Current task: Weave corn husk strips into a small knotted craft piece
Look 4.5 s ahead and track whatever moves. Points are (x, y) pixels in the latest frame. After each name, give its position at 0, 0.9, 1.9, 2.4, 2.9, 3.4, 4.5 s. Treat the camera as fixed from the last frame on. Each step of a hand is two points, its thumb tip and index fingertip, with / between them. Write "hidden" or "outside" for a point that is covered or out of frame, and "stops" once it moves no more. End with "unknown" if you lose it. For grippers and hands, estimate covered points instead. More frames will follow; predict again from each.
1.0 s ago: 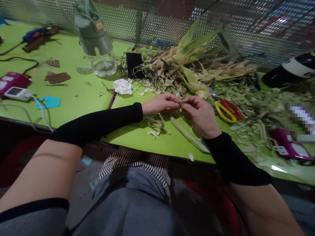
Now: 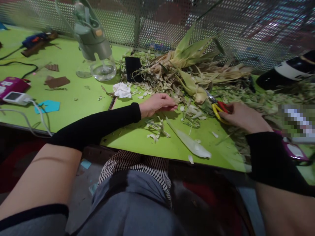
red and yellow handled scissors: (221, 110) (221, 109) (221, 109) (221, 109) (218, 109) hidden (193, 117)
small corn husk strip: (176, 104) (177, 109) (181, 103) (180, 105) (175, 99) (176, 96) (177, 95)
left hand: (176, 103)/(172, 103) (180, 109)/(172, 109) (179, 104)/(178, 100) (177, 104)/(177, 100) (174, 100)/(172, 95) (174, 96)/(171, 92) (174, 95)/(173, 90)

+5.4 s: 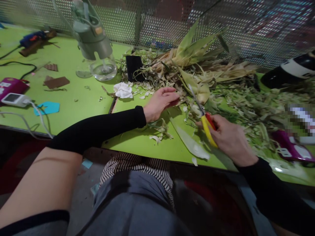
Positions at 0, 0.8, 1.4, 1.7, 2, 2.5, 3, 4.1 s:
red and yellow handled scissors: (205, 119) (224, 120) stops
woven corn husk craft piece: (159, 129) (159, 129) (159, 129) (159, 129) (159, 129) (159, 129) (159, 129) (191, 109)
small corn husk strip: (181, 96) (180, 98) (187, 101) (183, 102) (186, 102) (187, 104) (191, 107) (197, 109)
left hand: (177, 94)/(175, 90) (182, 96)/(178, 92) (188, 100)/(186, 97) (183, 101)/(182, 98) (187, 103)/(188, 100) (187, 105)/(186, 103) (178, 125)/(168, 121) (195, 114)/(189, 106)
right hand: (199, 116)/(206, 125) (180, 103)/(181, 101) (183, 104)/(188, 105) (183, 106)/(183, 105) (186, 104)/(190, 104) (185, 107)/(188, 105) (190, 110)/(190, 110) (192, 114)/(192, 111)

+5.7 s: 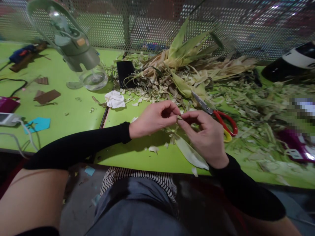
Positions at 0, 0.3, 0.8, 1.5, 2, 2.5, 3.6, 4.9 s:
red and yellow handled scissors: (217, 117) (217, 117) (211, 118) (215, 127) (204, 130) hidden (231, 122) (231, 122)
small corn husk strip: (179, 117) (181, 115) (176, 110) (183, 95) (180, 96) (183, 97) (184, 106) (190, 120)
left hand: (176, 117)/(177, 116) (183, 114)/(179, 114) (175, 110)/(172, 110) (182, 89)/(179, 95) (182, 96)/(180, 100) (183, 95)/(181, 100) (185, 103)/(181, 105) (167, 130)/(173, 129)
right hand: (178, 119)/(179, 118) (182, 116)/(181, 118) (209, 122)/(213, 119) (196, 140)/(216, 123) (187, 135)/(202, 126) unknown

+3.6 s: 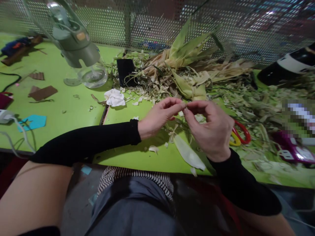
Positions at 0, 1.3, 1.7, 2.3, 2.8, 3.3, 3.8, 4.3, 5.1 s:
woven corn husk craft piece: (171, 132) (172, 132) (185, 126) (189, 123) (188, 124) (186, 131) (184, 124) (183, 125) (181, 128)
small corn husk strip: (185, 106) (191, 121) (201, 120) (194, 122) hidden hidden hidden hidden hidden
left hand: (186, 103)/(182, 106) (167, 130)/(173, 129) (184, 130)/(185, 127) (193, 129)/(188, 121) (202, 131)/(186, 125) (185, 137)/(183, 134) (183, 131)/(189, 113) (183, 128)/(184, 120) (182, 131)/(182, 126)
right hand: (185, 109)/(185, 107) (189, 121)/(193, 121) (196, 121)/(201, 121) (190, 125)/(190, 123) (189, 129)/(184, 126) (185, 131)/(189, 127) (186, 123)/(188, 124) (182, 124)/(184, 125) (183, 126)/(184, 127)

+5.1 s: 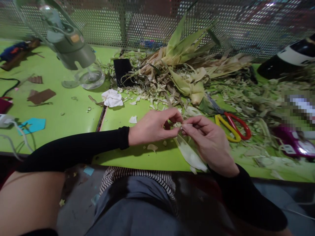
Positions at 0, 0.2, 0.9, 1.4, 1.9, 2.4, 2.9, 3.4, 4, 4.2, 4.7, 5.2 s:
woven corn husk craft piece: (178, 126) (179, 128) (176, 129) (176, 128) (176, 128) (177, 127) (177, 127) (179, 129) (175, 133) (176, 134) (174, 128) (175, 129)
left hand: (180, 128)/(180, 124) (177, 130)/(179, 125) (178, 132)/(181, 127) (178, 132)/(176, 128) (177, 132)/(176, 129) (176, 130)/(174, 126) (180, 128)/(175, 124) (182, 132)/(177, 127) (178, 132)/(175, 133) (178, 134)/(175, 132) (173, 130)/(171, 128) (173, 130)/(176, 125)
right hand: (180, 123)/(182, 125) (179, 128)/(184, 129) (176, 129)/(183, 126) (177, 129)/(186, 128) (178, 127)/(183, 127) (178, 129)/(180, 126) (184, 127)/(183, 128) (181, 127)/(191, 127) (181, 132)/(175, 129) (182, 132)/(178, 132) (176, 131)/(171, 129) (181, 128)/(178, 132)

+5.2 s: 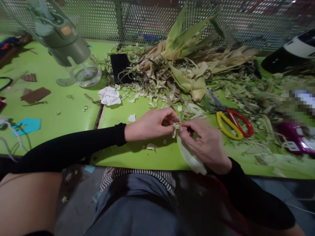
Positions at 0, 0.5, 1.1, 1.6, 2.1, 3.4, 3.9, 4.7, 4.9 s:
woven corn husk craft piece: (176, 127) (176, 126) (175, 128) (178, 125) (170, 120) (149, 84) (106, 8) (117, 9) (140, 41)
left hand: (173, 129)/(176, 123) (175, 130)/(179, 121) (172, 130)/(173, 125) (179, 118)/(175, 109) (172, 127)/(169, 125) (159, 84)/(155, 84) outside outside (150, 27)/(142, 32)
right hand: (182, 127)/(179, 131) (182, 127)/(178, 130) (178, 128)/(178, 135) (182, 125)/(183, 130) (174, 127)/(172, 133) (196, 91)/(197, 89) (188, 89)/(190, 92) (201, 113)/(205, 117) (220, 98)/(219, 104)

